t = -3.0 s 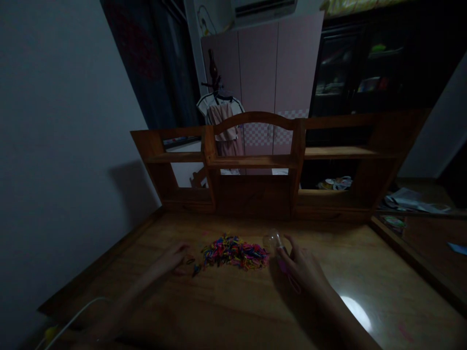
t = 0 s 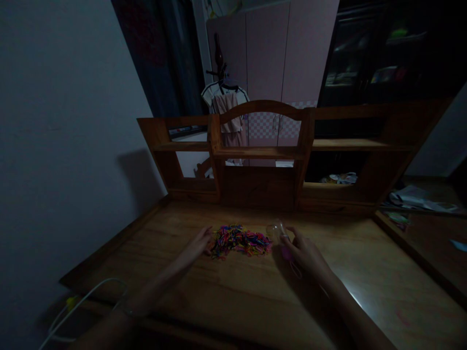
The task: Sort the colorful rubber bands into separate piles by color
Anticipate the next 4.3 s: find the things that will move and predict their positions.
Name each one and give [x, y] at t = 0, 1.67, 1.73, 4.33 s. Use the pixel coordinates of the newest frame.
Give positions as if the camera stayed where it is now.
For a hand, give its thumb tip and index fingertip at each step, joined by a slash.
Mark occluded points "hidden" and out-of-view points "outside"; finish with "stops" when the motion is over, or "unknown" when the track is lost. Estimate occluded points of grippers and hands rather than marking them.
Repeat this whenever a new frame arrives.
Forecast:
clear bottle with pink cap: [280, 239] [294, 235] [291, 235] [301, 236]
right hand: [285, 236]/[285, 230] [292, 230]/[292, 219] [290, 229]/[288, 220] [264, 250]/[264, 230]

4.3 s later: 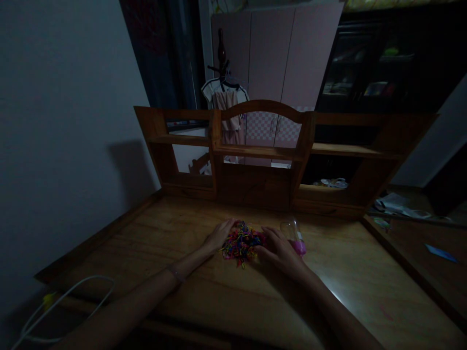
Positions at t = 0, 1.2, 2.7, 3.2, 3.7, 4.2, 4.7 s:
pile of colorful rubber bands: [243, 243] [259, 249] [256, 245] stops
left hand: [237, 218]/[244, 223] [243, 241]/[239, 232] [253, 208]/[257, 213] [238, 244]/[240, 237] [229, 214]/[228, 215] [221, 210]/[220, 210] [248, 227]/[249, 224]
right hand: [261, 248]/[261, 229] [279, 230]/[272, 223] [269, 236]/[274, 213] [276, 231]/[278, 216] [275, 231]/[277, 216] [274, 232]/[272, 222] [272, 237]/[263, 227]

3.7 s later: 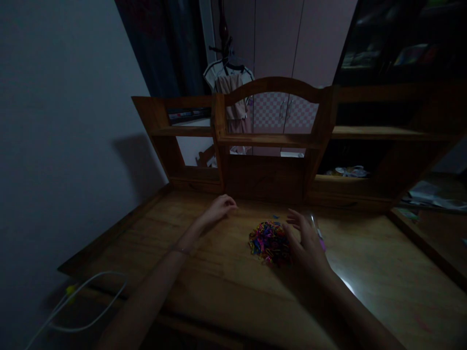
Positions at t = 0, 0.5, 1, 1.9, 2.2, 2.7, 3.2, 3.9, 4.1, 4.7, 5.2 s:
blue rubber band: hidden hidden hidden [252, 217] [226, 229] [213, 232] stops
left hand: [237, 208]/[237, 209] [229, 203]/[228, 204] [258, 222]/[258, 219] [255, 216]/[255, 217] [227, 225]/[226, 226] [216, 221]/[216, 221] [218, 234]/[220, 230] [253, 250]/[252, 240] [254, 249]/[251, 244] [252, 241]/[256, 233] [248, 223]/[249, 222]
right hand: [288, 227]/[290, 212] [287, 229]/[285, 218] [284, 234]/[274, 224] [279, 238]/[271, 228] stops

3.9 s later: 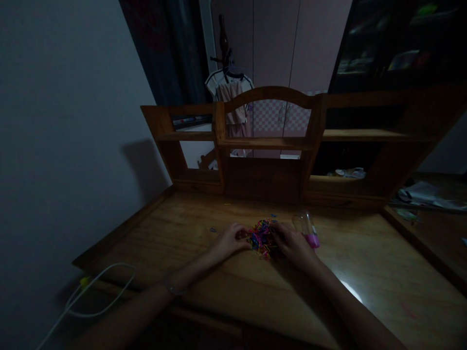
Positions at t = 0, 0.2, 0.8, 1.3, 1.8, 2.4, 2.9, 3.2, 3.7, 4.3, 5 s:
yellow rubber band: hidden hidden hidden hidden hidden [252, 234] [228, 204] stops
left hand: [251, 246]/[250, 237] [252, 244]/[249, 240] [250, 237]/[254, 230] [246, 220]/[247, 220] [257, 237]/[259, 235] [255, 232]/[251, 231] [230, 201]/[228, 202] [227, 201]/[226, 202] [243, 205]/[241, 207] [260, 223]/[261, 224] [264, 229]/[269, 227]

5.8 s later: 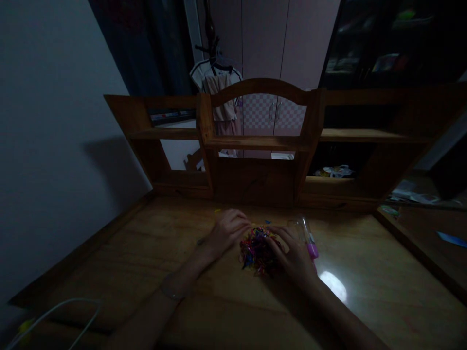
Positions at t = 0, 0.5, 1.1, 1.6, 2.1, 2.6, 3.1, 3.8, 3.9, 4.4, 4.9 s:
clear bottle with pink cap: [306, 237] [306, 237] [306, 237] [306, 237] [306, 237] [306, 237] [306, 237] [302, 225] [301, 224] [299, 224] [303, 226]
yellow rubber band: [251, 225] [211, 210] stops
left hand: [247, 224]/[249, 223] [212, 210]/[212, 209] [225, 211]/[223, 212] [253, 236]/[248, 236] [253, 235]/[250, 236] [253, 236]/[250, 236] [252, 233]/[249, 235] [253, 234]/[249, 236] [253, 234]/[249, 237] [277, 223]/[279, 221] [271, 226]/[276, 232]
right hand: [271, 239]/[266, 231] [269, 249]/[266, 237] [284, 249]/[278, 242] [273, 255]/[270, 255] [272, 254]/[270, 255] [274, 245]/[275, 247] [310, 221]/[315, 218] [302, 231]/[305, 219] [301, 230]/[304, 217] [297, 229]/[301, 216] [302, 224]/[300, 216]

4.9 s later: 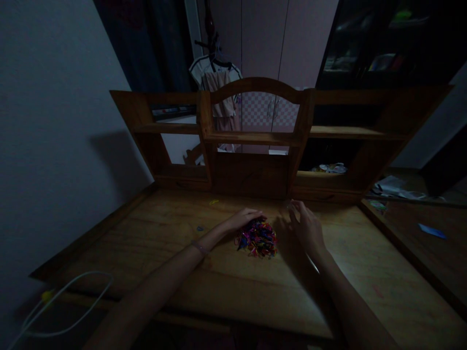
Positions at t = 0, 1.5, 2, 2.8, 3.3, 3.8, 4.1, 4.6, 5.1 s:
pile of colorful rubber bands: [258, 237] [254, 248] [254, 251] [250, 258] stops
left hand: [264, 214]/[268, 220] [263, 227]/[272, 238] [262, 230]/[271, 244] [254, 212]/[262, 225] [252, 217]/[253, 225] [257, 230]/[256, 232] [255, 232]/[257, 233] [254, 228]/[255, 229] [253, 238]/[256, 237]
right hand: [291, 211]/[290, 205] [252, 202]/[250, 202] [253, 202]/[251, 200] [303, 258]/[297, 260] [231, 194]/[231, 194] [215, 189]/[217, 188] [252, 205]/[252, 206] [264, 270]/[259, 258] [268, 265]/[262, 257]

